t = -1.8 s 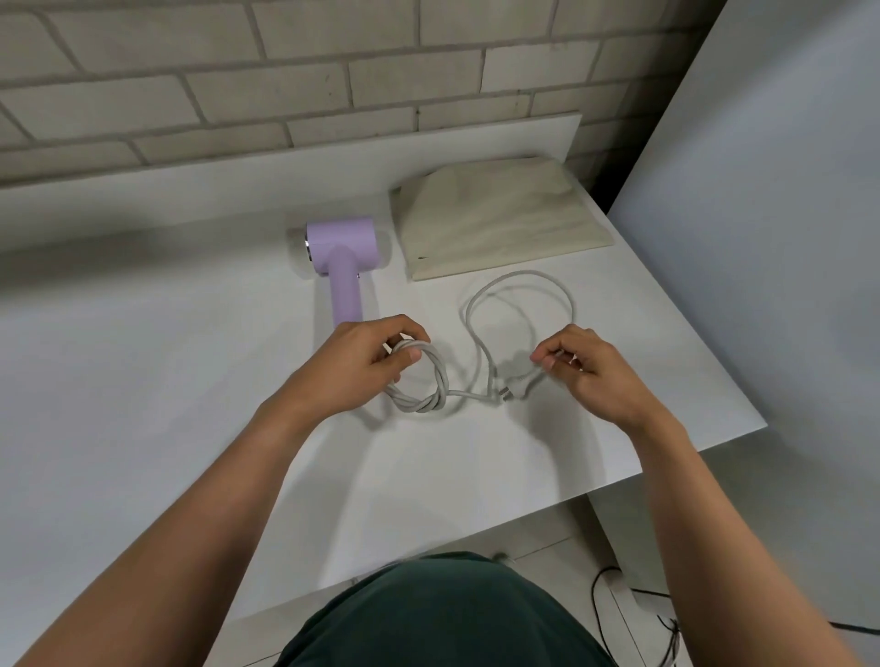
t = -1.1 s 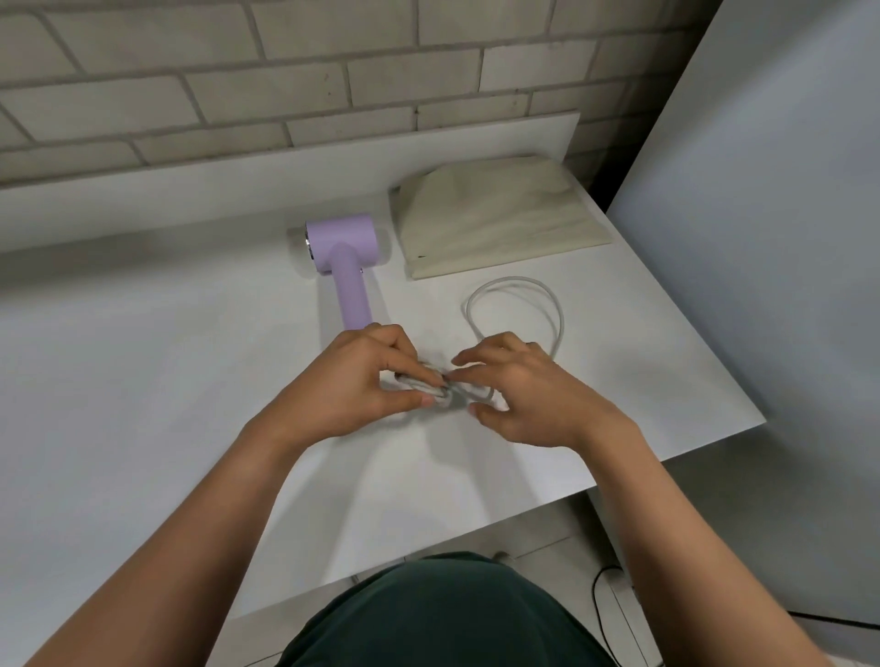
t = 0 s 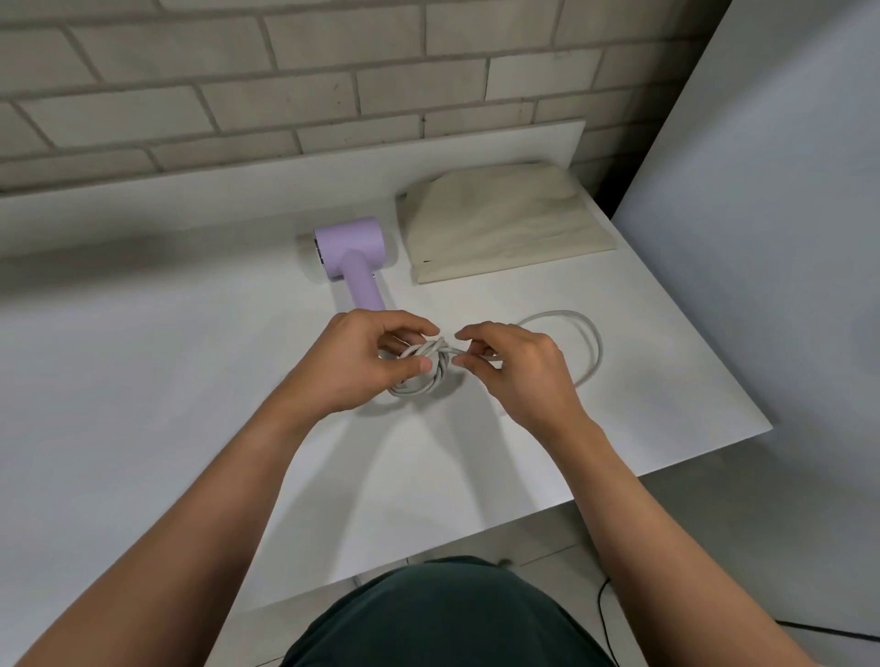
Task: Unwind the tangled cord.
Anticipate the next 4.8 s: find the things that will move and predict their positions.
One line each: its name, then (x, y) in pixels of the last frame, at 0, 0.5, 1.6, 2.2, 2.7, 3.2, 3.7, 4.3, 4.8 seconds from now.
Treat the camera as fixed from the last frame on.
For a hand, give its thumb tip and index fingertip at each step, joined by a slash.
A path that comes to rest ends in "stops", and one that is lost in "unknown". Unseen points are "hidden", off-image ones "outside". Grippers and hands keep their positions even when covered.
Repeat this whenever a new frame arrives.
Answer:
grey power cord with plug: (435, 363) (435, 357) (464, 359) (451, 329) (449, 318) (447, 319) (453, 325) (456, 335) (459, 333)
purple hair dryer: (353, 259) (353, 259) (354, 252) (353, 238) (354, 224) (347, 225) (397, 296) (364, 248) (353, 234)
left hand: (429, 363)/(437, 334) (445, 364)/(450, 337) (460, 328)/(474, 323) (418, 273)/(426, 271) (410, 233)/(402, 245) (443, 272)/(440, 267) (390, 244)/(398, 202) (390, 231)/(384, 236) (423, 248)/(406, 262)
right hand: (459, 355)/(461, 337) (450, 354)/(448, 326) (475, 351)/(478, 339) (471, 322)/(461, 311) (470, 305)/(451, 293) (464, 297)/(446, 284) (466, 303)/(456, 302) (468, 315)/(459, 317) (474, 313)/(464, 305)

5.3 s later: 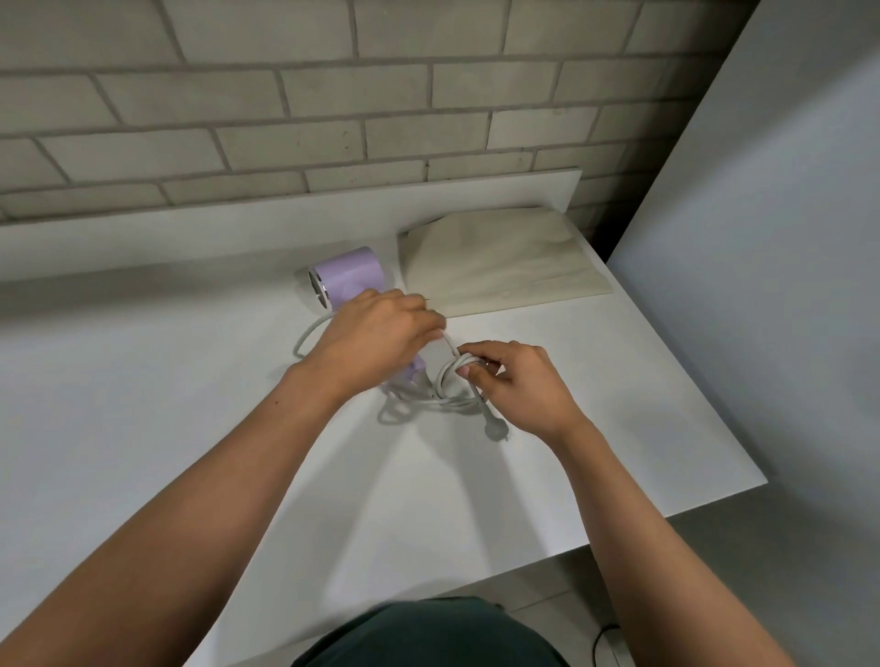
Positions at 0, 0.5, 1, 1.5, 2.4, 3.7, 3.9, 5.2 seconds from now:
grey power cord with plug: (452, 381) (460, 376) (462, 373) (457, 368) (447, 372) (446, 354) (448, 352) (444, 344)
purple hair dryer: (352, 282) (371, 298) (360, 292) (355, 294) stops
left hand: (437, 330)/(434, 327) (362, 278)/(373, 276) (378, 398)/(381, 393) (420, 407)/(415, 394) (437, 361)/(443, 355) (439, 374)/(439, 366) (429, 363)/(432, 352) (426, 336)/(425, 337)
right hand: (467, 365)/(457, 358) (481, 359)/(471, 352) (497, 340)/(489, 345) (486, 327)/(474, 321) (472, 334)/(461, 335) (471, 362)/(465, 366) (484, 352)/(476, 358) (471, 358)/(465, 351)

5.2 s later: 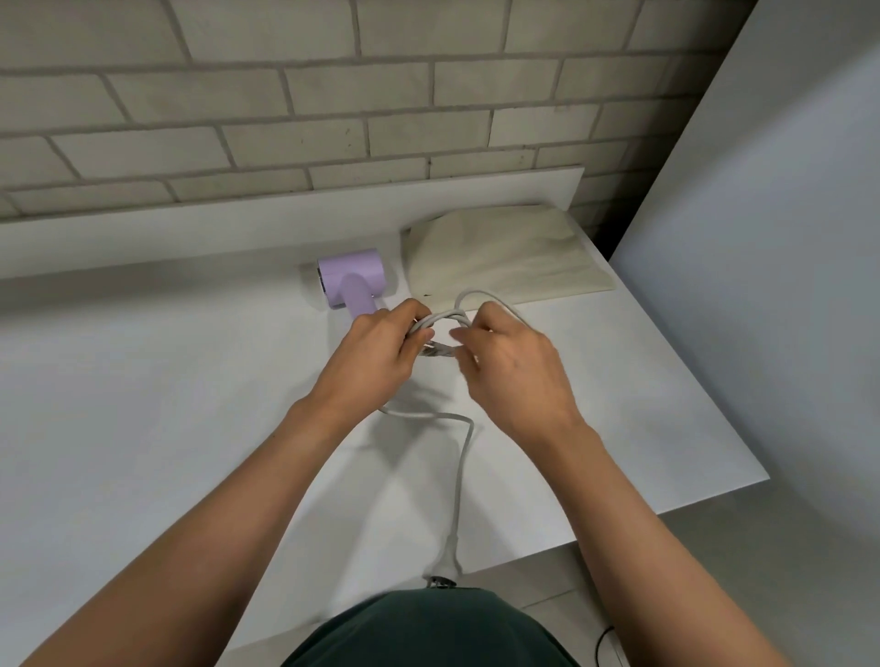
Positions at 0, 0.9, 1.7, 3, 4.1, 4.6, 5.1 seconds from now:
grey power cord with plug: (443, 336) (446, 330) (442, 356) (444, 376) (442, 366) (444, 370) (437, 363)
left hand: (425, 328)/(424, 329) (413, 317)/(418, 335) (421, 335)/(421, 347) (428, 352)/(423, 372) (419, 367)/(432, 356) (412, 384)/(409, 378) (407, 393)/(408, 384)
right hand: (470, 349)/(463, 343) (555, 284)/(544, 295) (451, 372)/(451, 344) (463, 350)/(464, 352) (509, 341)/(502, 337) (527, 365)/(521, 363) (530, 365)/(502, 312)

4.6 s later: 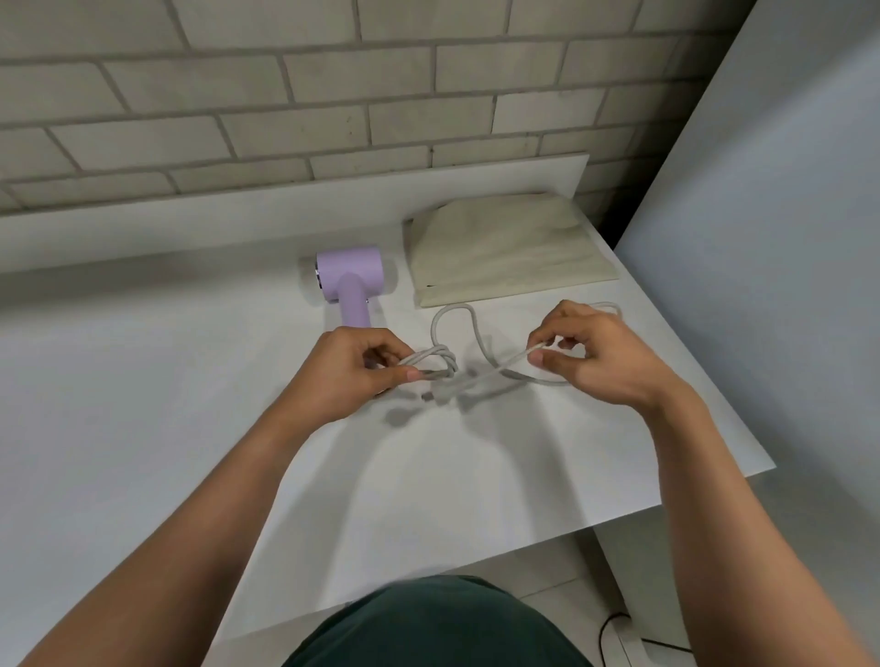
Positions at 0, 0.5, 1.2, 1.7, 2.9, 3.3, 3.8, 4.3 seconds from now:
grey power cord with plug: (448, 360) (441, 353) (444, 362) (442, 367) (422, 377) (424, 364) (423, 381) (442, 375)
left hand: (416, 374)/(413, 368) (411, 383)/(412, 374) (435, 377)/(414, 334) (423, 347)/(430, 345) (424, 345)/(422, 364) (377, 318)/(388, 335) (426, 390)/(425, 387) (375, 302)/(396, 287)
right hand: (532, 354)/(526, 352) (534, 355)/(507, 301) (463, 391)/(454, 384) (478, 376)/(467, 377) (433, 373)/(460, 373) (445, 389)/(443, 367) (436, 385)/(449, 368) (454, 363)/(446, 350)

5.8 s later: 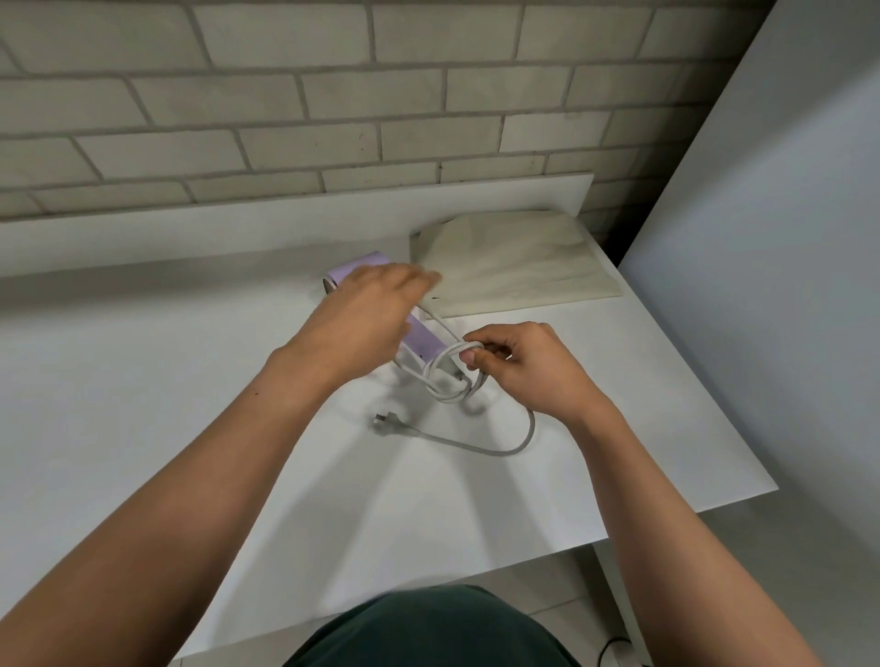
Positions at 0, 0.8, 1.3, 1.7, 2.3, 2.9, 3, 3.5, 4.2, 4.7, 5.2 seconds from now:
grey power cord with plug: (451, 371) (452, 371) (457, 368) (463, 364) (462, 367) (465, 367) (462, 367) (469, 395) (466, 375) (461, 381) (463, 382)
purple hair dryer: (371, 282) (378, 302) (378, 302) (378, 302) (378, 302) (378, 302) (378, 302) (378, 302) (378, 302) (378, 302) (367, 296)
left hand: (400, 323)/(434, 284) (445, 335)/(463, 303) (380, 289)/(384, 280) (461, 316)/(445, 325) (457, 316)/(463, 306) (386, 306)/(403, 311) (397, 307)/(414, 311) (483, 340)/(502, 343) (394, 322)/(391, 307) (451, 322)/(467, 308) (445, 365)/(479, 328)
right hand: (470, 350)/(461, 360) (473, 346)/(460, 346) (487, 347)/(472, 348) (486, 347)/(472, 346) (482, 350)/(473, 357) (502, 352)/(490, 351) (498, 351)/(485, 349) (485, 375)/(476, 374) (479, 363)/(484, 361) (461, 368)/(451, 361) (459, 363)/(440, 354)

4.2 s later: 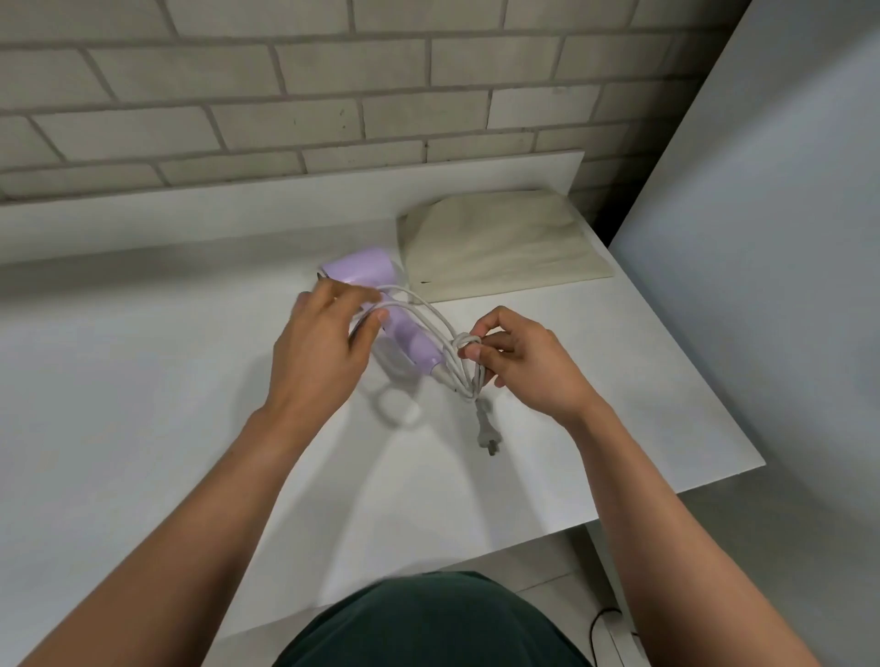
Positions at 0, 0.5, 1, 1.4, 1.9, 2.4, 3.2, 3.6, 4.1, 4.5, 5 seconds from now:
grey power cord with plug: (458, 360) (452, 367) (455, 368) (464, 369) (455, 377) (454, 368) (454, 335) (457, 351) (463, 344) (462, 352) (454, 344)
purple hair dryer: (377, 286) (377, 286) (352, 281) (363, 288) stops
left hand: (382, 308)/(379, 292) (441, 307)/(457, 292) (436, 351)/(470, 313) (444, 347)/(456, 325) (450, 345)/(454, 337) (432, 347)/(441, 353) (434, 313)/(428, 334) (446, 316)/(431, 339) (443, 324)/(441, 345) (445, 332)/(440, 343) (429, 333)/(427, 345)
right hand: (471, 348)/(476, 346) (453, 354)/(442, 347) (450, 349)/(431, 339) (457, 353)/(435, 346) (446, 359)/(477, 345) (493, 370)/(477, 343) (500, 295)/(498, 299) (472, 328)/(465, 317) (526, 273)/(517, 275) (487, 325)/(462, 293) (522, 244)/(522, 236)

